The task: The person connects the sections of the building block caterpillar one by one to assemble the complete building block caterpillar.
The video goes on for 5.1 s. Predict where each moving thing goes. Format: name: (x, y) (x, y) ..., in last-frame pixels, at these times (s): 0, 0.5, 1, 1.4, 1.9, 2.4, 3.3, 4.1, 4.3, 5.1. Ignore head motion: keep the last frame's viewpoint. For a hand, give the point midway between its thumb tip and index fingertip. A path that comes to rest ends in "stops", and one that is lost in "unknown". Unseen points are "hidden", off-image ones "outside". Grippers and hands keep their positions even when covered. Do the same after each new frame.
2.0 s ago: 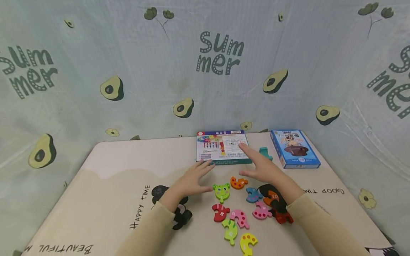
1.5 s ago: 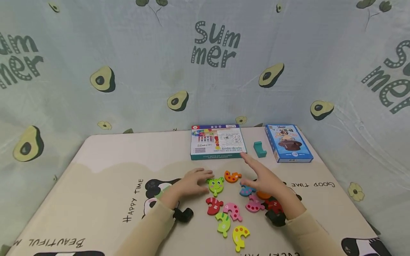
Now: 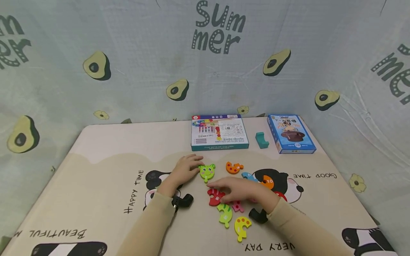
red caterpillar block number 2: (280, 196) (280, 196) (280, 196) (280, 196) (275, 199) (275, 201) (255, 181) (216, 176) (211, 178) (207, 179)
right hand: (210, 193) (214, 190) (251, 186) (270, 195) (270, 205) (270, 206) (246, 183) (210, 176) (207, 177) (205, 178)

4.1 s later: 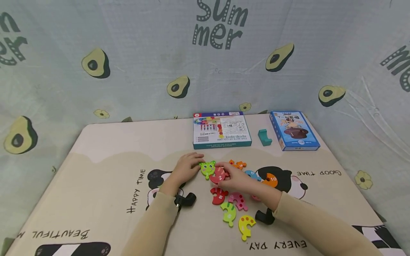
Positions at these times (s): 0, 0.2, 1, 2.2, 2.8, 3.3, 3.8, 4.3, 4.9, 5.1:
red caterpillar block number 2: (219, 176) (215, 177) (210, 178) stops
right hand: (212, 174) (209, 176) (208, 176) (207, 176) (208, 177) (209, 177) (211, 175) (243, 166) (233, 165) (231, 167)

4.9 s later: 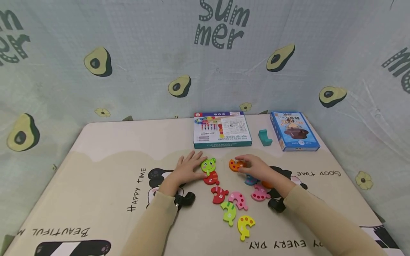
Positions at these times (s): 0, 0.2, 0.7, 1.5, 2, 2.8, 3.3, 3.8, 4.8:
orange spotted caterpillar block: (236, 166) (236, 166) (234, 169) (224, 177) (221, 182) stops
right hand: (233, 164) (232, 167) (230, 171) (219, 180) (216, 185) (215, 186) (214, 183) (214, 182) (232, 181)

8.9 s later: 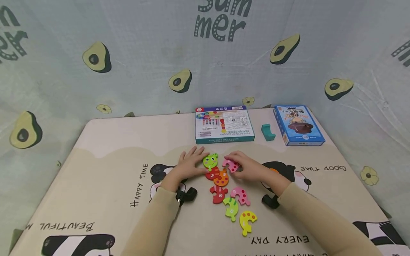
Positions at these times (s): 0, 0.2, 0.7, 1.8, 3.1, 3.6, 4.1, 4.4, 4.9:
light green striped caterpillar block: (232, 208) (232, 208) (232, 208) (232, 208) (232, 208) (231, 209) (231, 206) (231, 206) (237, 177)
right hand: (225, 166) (222, 169) (222, 172) (260, 159) (225, 200) (225, 207) (223, 206) (223, 208) (231, 178)

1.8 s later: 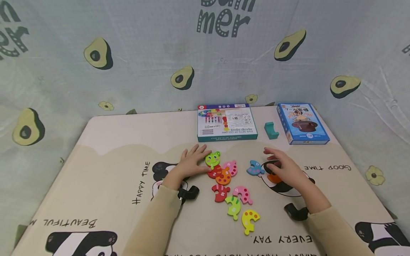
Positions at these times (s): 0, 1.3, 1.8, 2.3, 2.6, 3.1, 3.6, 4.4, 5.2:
light green striped caterpillar block: (234, 207) (234, 207) (234, 207) (233, 204) (233, 204) (240, 175) (239, 161) stops
right hand: (262, 157) (227, 198) (227, 206) (225, 205) (225, 206) (233, 177) (234, 161) (230, 162) (244, 161)

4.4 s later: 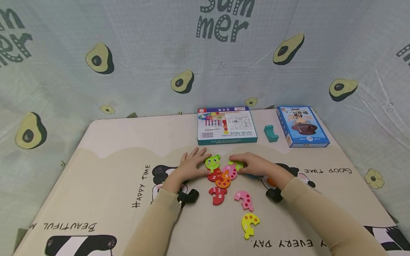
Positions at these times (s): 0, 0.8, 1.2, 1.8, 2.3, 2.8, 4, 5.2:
blue caterpillar block: (258, 176) (258, 176) (258, 176) (253, 172) (255, 171) (251, 171) (245, 170) (245, 170)
right hand: (229, 165) (243, 164) (240, 181) (251, 170) (252, 168) (244, 169) (236, 187) (241, 224)

